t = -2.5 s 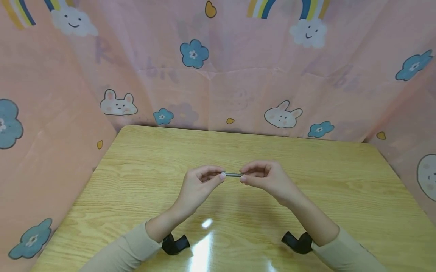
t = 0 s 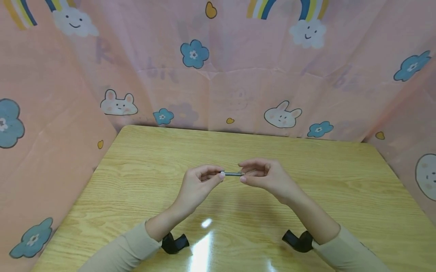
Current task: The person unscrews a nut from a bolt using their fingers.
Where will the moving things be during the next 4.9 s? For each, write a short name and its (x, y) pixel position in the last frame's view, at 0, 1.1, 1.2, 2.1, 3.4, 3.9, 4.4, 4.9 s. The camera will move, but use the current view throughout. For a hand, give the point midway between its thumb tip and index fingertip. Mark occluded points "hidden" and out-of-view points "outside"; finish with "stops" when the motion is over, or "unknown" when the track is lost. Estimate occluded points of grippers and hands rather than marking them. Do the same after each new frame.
silver hex nut: (243, 174) (244, 176) (244, 175) (245, 174) (252, 174) (255, 172) (258, 173) (259, 175)
right hand: (247, 172) (248, 176) (249, 176) (250, 173) (256, 175) (259, 173) (262, 175) (263, 177)

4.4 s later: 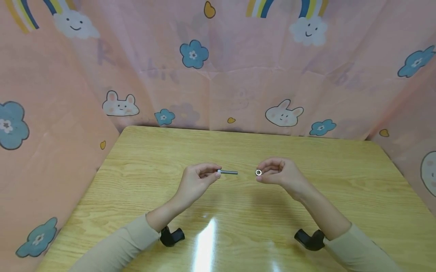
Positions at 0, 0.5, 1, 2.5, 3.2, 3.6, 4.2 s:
silver metal bolt: (228, 172) (227, 174) (228, 176) (228, 180) (226, 184) stops
silver hex nut: (258, 173) (259, 175) (258, 177) (251, 181) (249, 185) stops
left hand: (227, 171) (228, 172) (229, 174) (229, 179) (229, 181) stops
right hand: (262, 174) (263, 177) (262, 178) (256, 181) (255, 185) (254, 187) (254, 188)

